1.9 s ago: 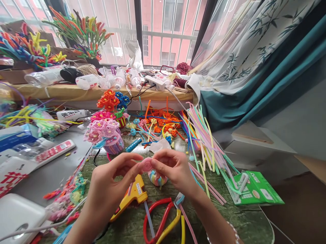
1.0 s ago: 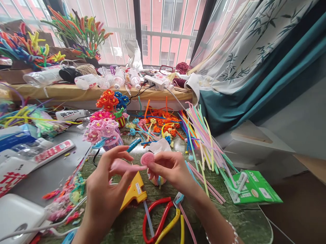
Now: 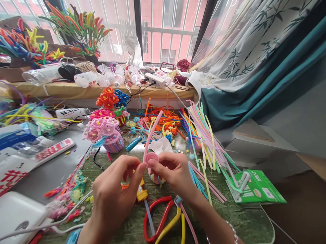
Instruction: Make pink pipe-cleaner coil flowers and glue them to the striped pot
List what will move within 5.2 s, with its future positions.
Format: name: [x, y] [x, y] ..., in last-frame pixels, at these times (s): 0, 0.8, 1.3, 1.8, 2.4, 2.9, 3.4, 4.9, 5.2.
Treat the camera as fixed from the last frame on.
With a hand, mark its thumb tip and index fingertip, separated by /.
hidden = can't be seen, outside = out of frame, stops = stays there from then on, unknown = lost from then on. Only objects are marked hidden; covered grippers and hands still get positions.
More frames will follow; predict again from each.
pink pipe-cleaner coil: [151, 159] [154, 159] [154, 158] [153, 159] [151, 161] [145, 160] [150, 164] [147, 163] [145, 165]
left hand: [142, 164]/[140, 169] [139, 165]/[142, 172] [133, 165]/[135, 157] [143, 166]/[147, 167] [135, 164]/[141, 154] [141, 164]/[141, 167] [146, 163]/[146, 169] [144, 161]/[144, 165] [143, 161]/[142, 166]
right hand: [147, 163]/[150, 173] [148, 161]/[150, 171] [149, 161]/[151, 171] [147, 164]/[149, 172] [152, 160]/[150, 177] [147, 165]/[149, 161] [151, 160]/[152, 164] [145, 164]/[147, 168] [144, 166]/[147, 170]

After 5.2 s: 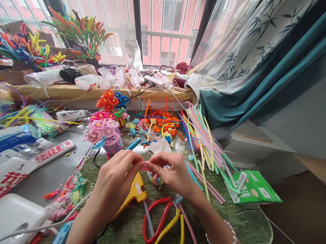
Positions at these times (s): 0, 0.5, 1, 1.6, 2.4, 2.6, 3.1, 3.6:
right hand: [144, 167]/[146, 171] [143, 169]/[146, 172] [144, 169]/[142, 172] [143, 169]/[146, 173] [142, 173]/[145, 173] [143, 172]/[146, 173] [151, 162]/[147, 170] [145, 170]/[146, 173]

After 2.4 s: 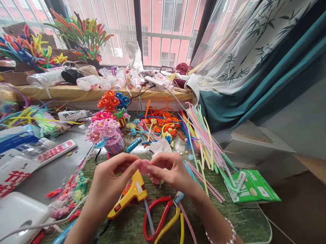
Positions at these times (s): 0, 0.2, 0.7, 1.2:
right hand: [143, 172]/[146, 172] [144, 171]/[146, 172] [151, 160]/[148, 169] [146, 169]/[147, 172]

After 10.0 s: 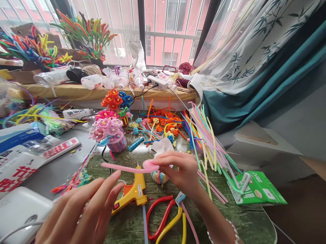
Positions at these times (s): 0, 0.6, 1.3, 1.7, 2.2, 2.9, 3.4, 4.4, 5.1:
pink pipe-cleaner coil: [150, 165] [151, 170] [149, 163] [149, 161] [146, 162] [147, 164] [148, 163] [149, 147] [143, 144]
right hand: [155, 166]/[150, 165] [154, 171]/[153, 168] [150, 165]/[154, 169] [150, 164]/[156, 168] [148, 167]/[153, 168] [148, 168]/[151, 167] [145, 167]/[151, 169] [169, 138]/[165, 138] [168, 141]/[165, 139]

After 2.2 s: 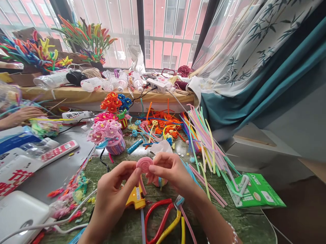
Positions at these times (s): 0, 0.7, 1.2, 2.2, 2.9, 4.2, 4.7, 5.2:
pink pipe-cleaner coil: [145, 165] [145, 167] [146, 165] [148, 149] [142, 146] [151, 155] [150, 154] [151, 157]
left hand: [144, 170]/[145, 167] [142, 172]/[142, 172] [143, 170]/[143, 171] [147, 151]/[146, 154] [142, 148]/[140, 151] [151, 158]/[151, 161] [149, 156]/[149, 159] [150, 159]/[149, 162]
right hand: [146, 170]/[151, 171] [146, 171]/[149, 170] [143, 170]/[149, 172] [167, 141]/[164, 140] [167, 143]/[164, 142] [150, 156]/[150, 158] [161, 145]/[156, 148] [160, 150]/[159, 156]

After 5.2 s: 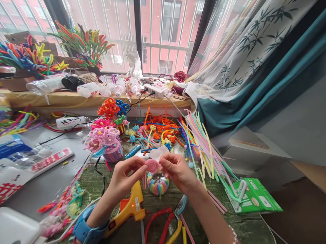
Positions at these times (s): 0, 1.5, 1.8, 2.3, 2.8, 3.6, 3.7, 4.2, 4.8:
pink pipe-cleaner coil: [152, 165] [155, 171] [154, 171] [155, 172] [154, 169] [145, 156] [145, 156] [150, 165] [151, 165]
left hand: [150, 167]/[149, 170] [143, 186]/[150, 175] [142, 186]/[149, 176] [143, 187]/[150, 176] [141, 183]/[150, 173] [139, 161]/[141, 162] [140, 161]/[141, 161] [150, 165]/[149, 170] [150, 166]/[149, 173]
right hand: [161, 158]/[160, 163] [167, 152]/[168, 164] [158, 168]/[157, 167] [158, 166]/[161, 171] [170, 149]/[170, 160] [164, 152]/[166, 160] [165, 150]/[168, 160] [153, 162]/[151, 163] [151, 169]/[154, 169]

